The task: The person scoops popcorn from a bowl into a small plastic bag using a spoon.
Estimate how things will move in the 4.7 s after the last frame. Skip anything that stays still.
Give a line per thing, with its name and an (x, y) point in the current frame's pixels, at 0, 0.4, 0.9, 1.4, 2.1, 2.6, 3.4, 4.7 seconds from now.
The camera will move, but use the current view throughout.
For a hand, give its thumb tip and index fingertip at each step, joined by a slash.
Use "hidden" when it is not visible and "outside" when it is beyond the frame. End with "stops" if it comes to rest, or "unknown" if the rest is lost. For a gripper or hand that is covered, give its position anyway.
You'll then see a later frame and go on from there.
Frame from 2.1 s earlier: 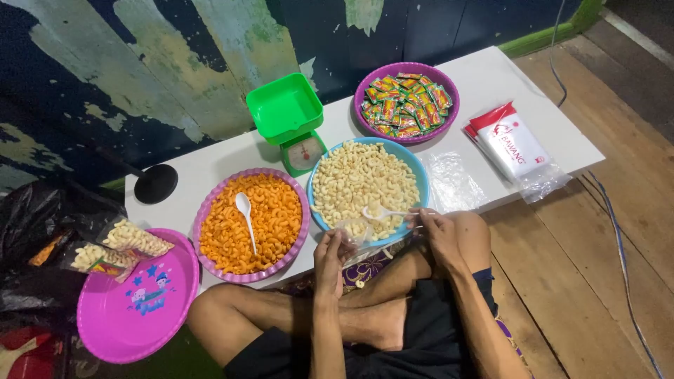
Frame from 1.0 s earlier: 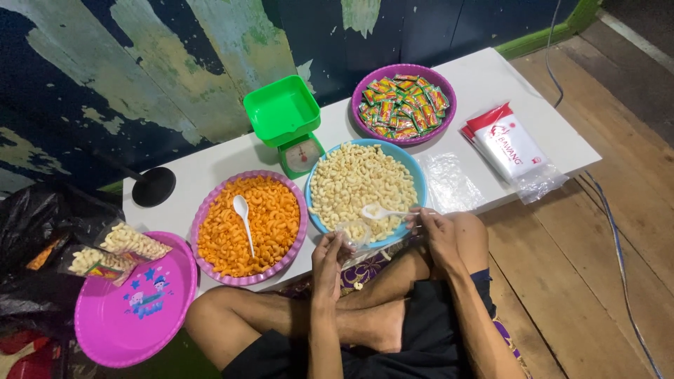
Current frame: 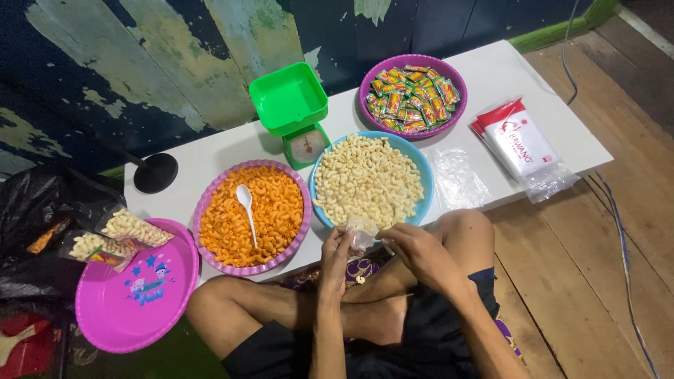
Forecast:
white plastic spoon: (373, 236) (371, 234) (374, 236) (377, 235) (376, 238) (419, 204) (405, 204) (400, 200)
right hand: (386, 241)/(378, 237) (387, 237)/(378, 231) (389, 241)/(381, 232) (390, 239)/(382, 233) (389, 245)/(380, 239) (432, 206)/(431, 205) (430, 197)/(420, 201) (444, 199)/(431, 199)

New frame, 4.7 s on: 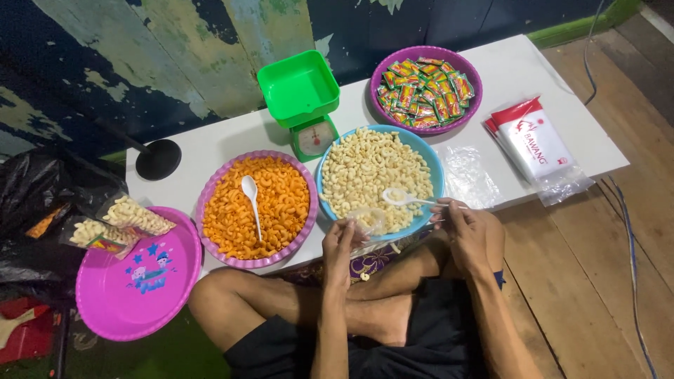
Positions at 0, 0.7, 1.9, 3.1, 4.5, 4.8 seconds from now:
white plastic spoon: (409, 199) (389, 228) (386, 227) (381, 226) (417, 195) (411, 195)
right hand: (455, 200)/(440, 199) (408, 232)/(396, 225) (401, 234)/(391, 225) (394, 237)/(386, 227) (438, 190)/(427, 193) (442, 194)/(431, 194)

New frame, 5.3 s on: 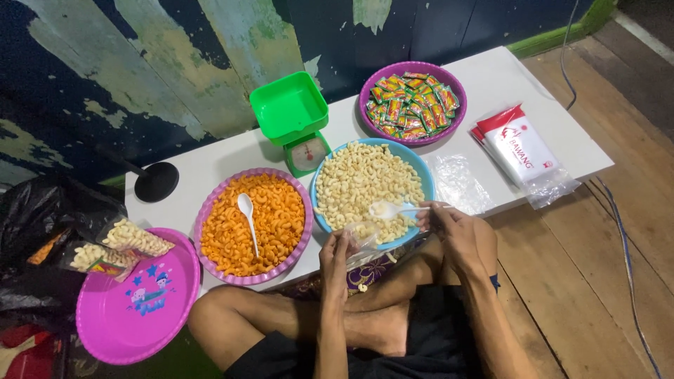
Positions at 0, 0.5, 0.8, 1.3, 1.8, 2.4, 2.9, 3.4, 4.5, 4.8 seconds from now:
white plastic spoon: (398, 210) (376, 238) (368, 231) (372, 238) (411, 213) (397, 212) (399, 209) (381, 225) (370, 238) (371, 236)
left hand: (344, 232)/(353, 237) (350, 233)/(355, 236) (358, 234)/(361, 235) (352, 234)/(356, 238) stops
right hand: (432, 201)/(422, 209) (390, 241)/(387, 239) (385, 248)/(375, 243) (389, 249)/(380, 238) (420, 200)/(418, 213) (417, 199)/(412, 210) (427, 197)/(422, 207) (396, 220)/(395, 230) (388, 247)/(376, 241) (387, 243)/(374, 233)

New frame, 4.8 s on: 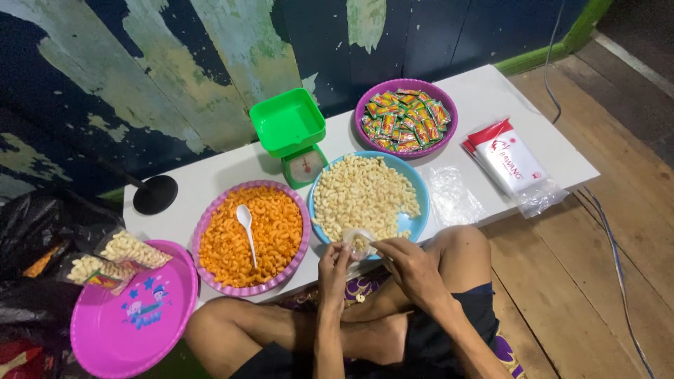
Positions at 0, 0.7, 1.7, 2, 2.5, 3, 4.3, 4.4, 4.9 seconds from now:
white plastic spoon: (370, 246) (368, 249) (372, 245) (371, 247) (370, 249) (374, 253) (406, 225) (403, 226) (400, 227)
right hand: (385, 253)/(372, 243) (381, 258)/(371, 247) (386, 256)/(376, 244) (387, 259)/(375, 248) (386, 261)/(374, 249) (388, 262)/(379, 250) (409, 217)/(405, 229) (409, 216)/(404, 227) (422, 214)/(411, 227)

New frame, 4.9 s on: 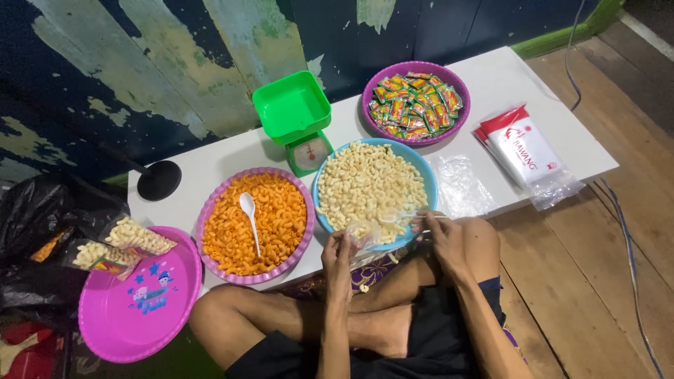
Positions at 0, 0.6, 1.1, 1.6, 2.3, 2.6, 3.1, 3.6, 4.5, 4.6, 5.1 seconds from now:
white plastic spoon: (404, 217) (401, 217) (379, 235) (372, 241) (373, 242) (378, 243) (384, 246) (418, 202) (405, 202) (403, 205) (399, 216)
left hand: (346, 233)/(350, 235) (348, 233)/(352, 234) (351, 236)/(354, 241) (349, 234)/(355, 244) (351, 235)/(357, 243) (355, 235)/(360, 243) (355, 235)/(359, 243) (361, 232)/(363, 240) (351, 233)/(355, 236) stops
right hand: (428, 204)/(416, 217) (438, 210)/(424, 216) (395, 239)/(386, 230) (386, 251)/(375, 242) (387, 250)/(379, 241) (395, 254)/(384, 244) (400, 254)/(391, 245) (426, 196)/(421, 199) (431, 200)/(422, 201) (426, 201)/(418, 204) (435, 209)/(423, 217)

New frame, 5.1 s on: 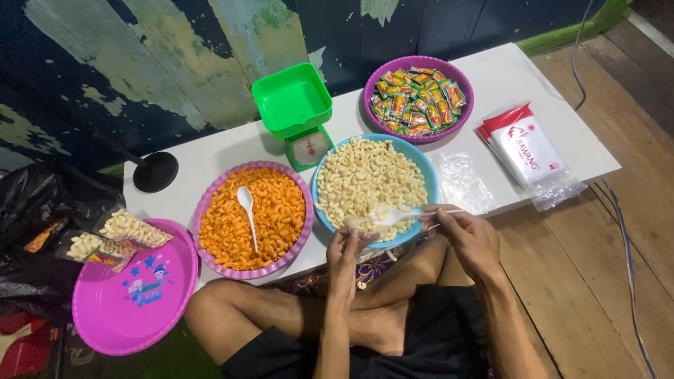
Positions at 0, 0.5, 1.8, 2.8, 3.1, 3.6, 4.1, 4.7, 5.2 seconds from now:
white plastic spoon: (403, 215) (386, 230) (388, 235) (380, 241) (383, 238) (385, 239) (383, 240) (419, 184) (407, 190)
small clear plastic bag: (364, 232) (367, 231) (373, 234) (375, 235) (372, 237) (373, 237) (374, 235) (372, 236) (357, 209)
left hand: (355, 229)/(359, 233) (354, 230)/(359, 231) (363, 232)/(367, 237) (363, 234)/(368, 238) (362, 233)/(366, 237) (361, 234)/(366, 236) (359, 232)/(364, 237) (350, 229)/(356, 236) (336, 206)/(344, 212)
right hand: (441, 209)/(428, 216) (406, 240)/(394, 231) (401, 241)/(397, 236) (394, 249)/(387, 243) (396, 247)/(391, 243) (401, 251)/(395, 242) (399, 252)/(391, 241) (430, 183)/(425, 180) (431, 184)/(420, 192)

